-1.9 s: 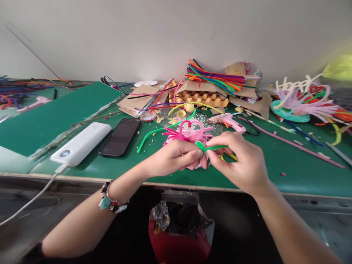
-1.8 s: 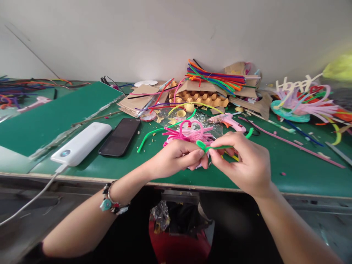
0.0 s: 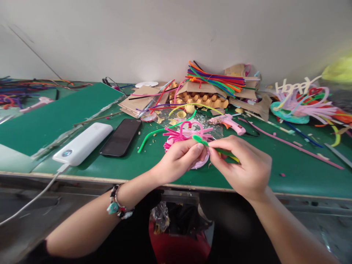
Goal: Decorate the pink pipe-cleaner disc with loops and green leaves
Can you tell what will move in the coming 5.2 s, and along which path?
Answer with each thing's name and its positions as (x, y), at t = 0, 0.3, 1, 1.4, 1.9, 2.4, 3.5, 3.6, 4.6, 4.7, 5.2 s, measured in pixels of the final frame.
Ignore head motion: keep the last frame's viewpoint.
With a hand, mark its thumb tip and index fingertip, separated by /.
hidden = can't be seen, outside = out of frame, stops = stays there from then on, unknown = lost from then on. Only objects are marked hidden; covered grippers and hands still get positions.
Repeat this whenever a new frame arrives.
green pipe cleaner: (202, 142) (200, 141) (201, 138) (200, 138) (198, 136) (196, 134) (201, 138) (200, 138) (200, 140) (200, 140) (202, 145)
left hand: (208, 143)/(199, 163) (207, 142)/(198, 163) (201, 145)/(189, 155) (197, 142)/(188, 150) (199, 138)/(197, 153) (198, 138)/(192, 151) (204, 142)/(196, 157) (204, 141)/(197, 156) (200, 134)/(196, 148) (198, 133)/(196, 146) (201, 133)/(199, 146)
right hand: (211, 146)/(207, 151) (210, 146)/(205, 152) (210, 144)/(209, 151) (208, 147)/(207, 154) (206, 146)/(205, 151) (205, 148)/(199, 148) (209, 150)/(207, 155) (209, 149)/(208, 155) (205, 150)/(202, 153) (205, 151)/(203, 154) (208, 149)/(208, 151)

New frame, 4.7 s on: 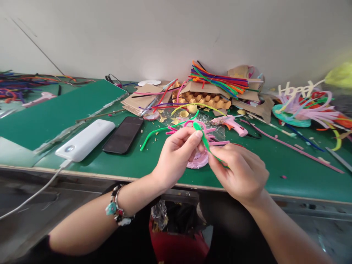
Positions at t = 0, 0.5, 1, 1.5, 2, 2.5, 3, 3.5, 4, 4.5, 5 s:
green pipe cleaner: (205, 139) (207, 144) (212, 149) (212, 144) (211, 141) (208, 139) (209, 141) (209, 138) (207, 136) (203, 134) (204, 133)
left hand: (203, 132)/(201, 145) (207, 132)/(204, 145) (215, 143)/(206, 153) (220, 151)/(205, 162) (220, 150)/(207, 152) (208, 146)/(197, 149) (203, 145)/(194, 154) (208, 141)/(207, 153) (208, 139)/(207, 152) (204, 136)/(203, 152) (204, 137)/(206, 150)
right hand: (210, 151)/(207, 154) (212, 149)/(213, 151) (218, 147)/(218, 150) (214, 148)/(217, 153) (214, 145)/(219, 152) (210, 145)/(213, 153) (213, 148)/(214, 140) (214, 142)/(212, 147) (214, 143)/(211, 150) (210, 144)/(208, 148) (211, 146)/(208, 147)

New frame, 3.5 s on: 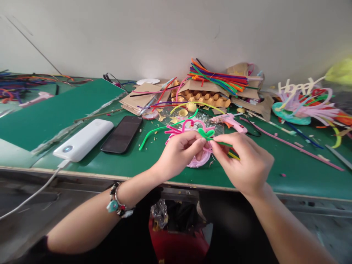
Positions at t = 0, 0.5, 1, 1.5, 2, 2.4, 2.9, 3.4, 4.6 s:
green pipe cleaner: (207, 136) (206, 135) (202, 133) (203, 132) (201, 131) (200, 132) (200, 132) (210, 154) (205, 142)
left hand: (207, 140)/(205, 152) (207, 138)/(206, 152) (203, 135)/(202, 151) (202, 136)/(205, 149) (202, 137)/(197, 150) (197, 137)/(193, 148) (196, 136)/(193, 147) (201, 145)/(197, 153) (196, 138)/(193, 149)
right hand: (213, 141)/(211, 146) (213, 141)/(210, 149) (209, 143)/(206, 147) (210, 145)/(207, 146) (209, 142)/(207, 142) (207, 144)/(205, 145) (207, 144)/(204, 144) (211, 143)/(207, 142) (205, 147)/(207, 134)

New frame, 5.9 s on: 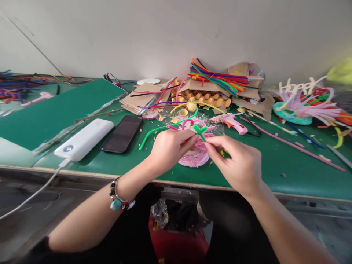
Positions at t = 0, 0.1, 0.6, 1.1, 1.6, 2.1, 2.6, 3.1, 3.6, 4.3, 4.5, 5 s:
green pipe cleaner: (201, 133) (201, 133) (199, 131) (199, 129) (200, 130) (201, 131) (212, 146) (212, 147) (208, 148) (203, 145) (204, 139) (203, 140)
left hand: (196, 137)/(190, 149) (196, 137)/(191, 150) (194, 135)/(189, 150) (204, 135)/(201, 144) (206, 134)/(198, 145) (209, 138)/(196, 152) (211, 146)/(207, 160) (207, 149)/(200, 157) (201, 153)/(194, 157) (200, 151)/(193, 157) (202, 145)/(193, 150) (199, 144)/(190, 147)
right hand: (208, 143)/(205, 146) (207, 143)/(205, 146) (206, 144)/(203, 144) (207, 145)/(204, 143) (207, 147)/(206, 144) (211, 149)/(209, 150) (214, 145)/(215, 143) (212, 147)/(209, 141) (207, 148)/(207, 146) (205, 148)/(206, 151) (205, 144)/(206, 146) (205, 146)/(205, 149)

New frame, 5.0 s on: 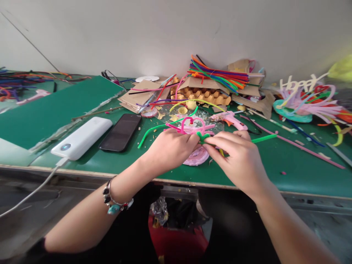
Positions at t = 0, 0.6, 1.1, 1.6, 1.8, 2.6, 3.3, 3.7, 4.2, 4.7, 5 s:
green pipe cleaner: (202, 138) (204, 141) (204, 142) (204, 143) (201, 144) (209, 151) (203, 136) (204, 139) (206, 141) stops
left hand: (199, 142)/(189, 146) (195, 143)/(188, 145) (194, 144)/(186, 146) (194, 146)/(185, 149) (195, 146)/(186, 149) (201, 153)/(191, 161) (203, 140)/(202, 150) (206, 143)/(204, 145) (211, 147)/(204, 148) (212, 144)/(204, 148) (207, 138)/(201, 140)
right hand: (205, 144)/(205, 147) (209, 143)/(200, 136) (209, 144)/(202, 139) (209, 143)/(202, 141) (210, 143)/(203, 144) (211, 147)/(210, 149) (210, 140)/(209, 143) (209, 140)/(209, 143) (211, 141)/(210, 143) (207, 140)/(207, 142) (212, 140)/(210, 143)

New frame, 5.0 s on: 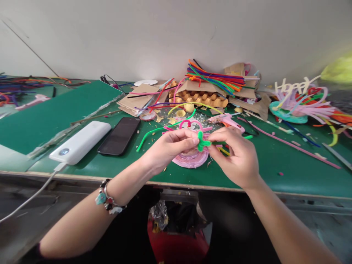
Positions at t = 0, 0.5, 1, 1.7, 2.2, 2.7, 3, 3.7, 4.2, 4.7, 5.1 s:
green pipe cleaner: (203, 142) (204, 138) (216, 140) (221, 117) (233, 154) (235, 141) (235, 140) (234, 123) (230, 130) (237, 136) (237, 139)
left hand: (203, 140)/(198, 142) (211, 149)/(201, 145) (199, 140)/(198, 156) (187, 133)/(195, 142) (198, 139)/(195, 157) (201, 143)/(198, 145) (202, 142)/(199, 143) (205, 146)/(202, 148) (210, 147)/(206, 149) (208, 147)/(204, 143) (212, 146)/(200, 146)
right hand: (208, 143)/(206, 145) (215, 140)/(208, 144) (210, 140)/(212, 129) (264, 130)/(300, 104) (200, 147)/(198, 138) (205, 141)/(203, 144) (208, 140)/(203, 143) (205, 140)/(207, 143) (211, 139)/(211, 139) (209, 139)/(211, 142) (206, 142)/(207, 144)

